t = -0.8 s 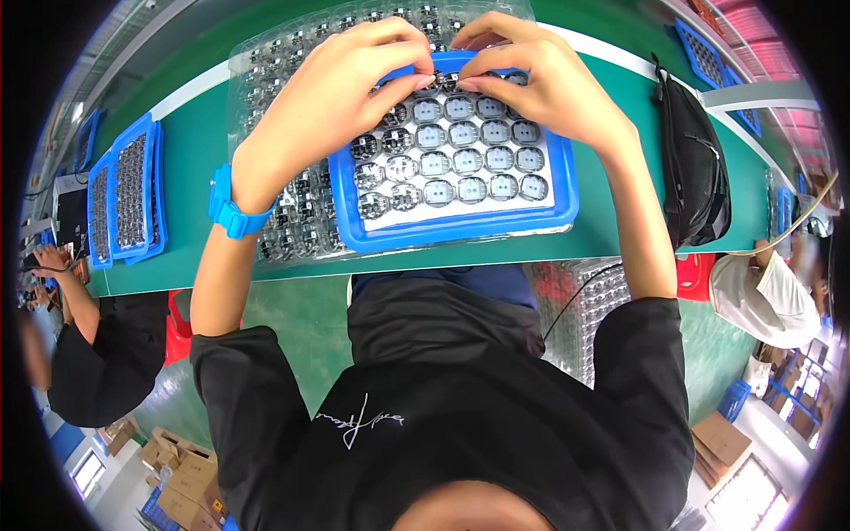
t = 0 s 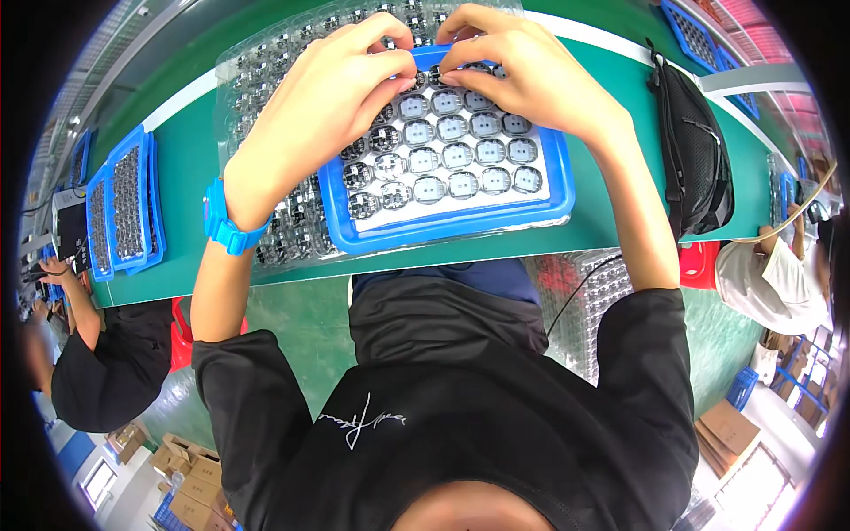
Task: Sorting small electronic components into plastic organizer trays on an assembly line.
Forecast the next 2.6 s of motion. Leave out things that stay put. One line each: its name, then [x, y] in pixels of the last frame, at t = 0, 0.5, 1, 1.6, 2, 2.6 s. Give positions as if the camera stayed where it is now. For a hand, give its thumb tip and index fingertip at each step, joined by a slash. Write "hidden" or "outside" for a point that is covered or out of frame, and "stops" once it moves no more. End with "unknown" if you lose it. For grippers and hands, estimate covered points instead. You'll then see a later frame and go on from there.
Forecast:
left hand: [403, 86]/[408, 71] [405, 84]/[403, 71] [381, 12]/[373, 4] [405, 108]/[397, 99] stops
right hand: [462, 77]/[455, 65] [458, 78]/[451, 65] [422, 0]/outside [468, 102]/[465, 87] [460, 110]/[459, 94] [460, 108]/[459, 93]

